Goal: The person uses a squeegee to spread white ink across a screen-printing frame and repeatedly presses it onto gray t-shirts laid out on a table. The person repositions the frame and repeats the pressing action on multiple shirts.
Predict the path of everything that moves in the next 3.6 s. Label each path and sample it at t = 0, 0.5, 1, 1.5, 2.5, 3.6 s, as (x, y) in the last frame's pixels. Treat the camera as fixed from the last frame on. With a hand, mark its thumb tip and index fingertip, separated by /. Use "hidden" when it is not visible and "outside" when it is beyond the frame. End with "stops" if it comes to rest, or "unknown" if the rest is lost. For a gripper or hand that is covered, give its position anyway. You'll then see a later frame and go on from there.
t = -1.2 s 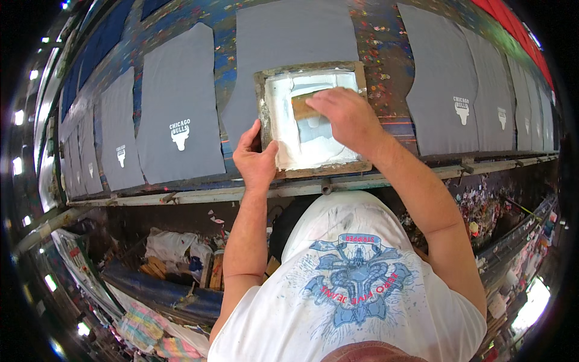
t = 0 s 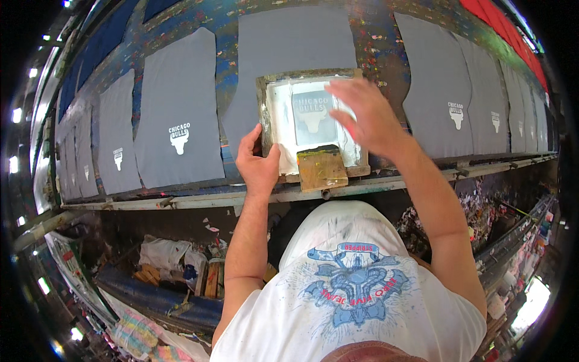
wooden screen-printing frame: (313, 125) (316, 124) (236, 129) (197, 178) (383, 199) (356, 205)
wooden squeegee: (322, 168) (322, 168) (258, 191) (238, 238) (392, 247) (385, 260)
left hand: (275, 146)/(259, 126) (276, 149)/(261, 131) (205, 181)/(182, 172) (190, 237)/(165, 233) (339, 228)/(312, 208) (304, 238)/(285, 226)
right hand: (330, 118)/(328, 91) (300, 49)/(310, 57) (379, 47)/(369, 46) (369, 165)/(362, 152) (441, 235)/(431, 188) (411, 242)/(405, 199)

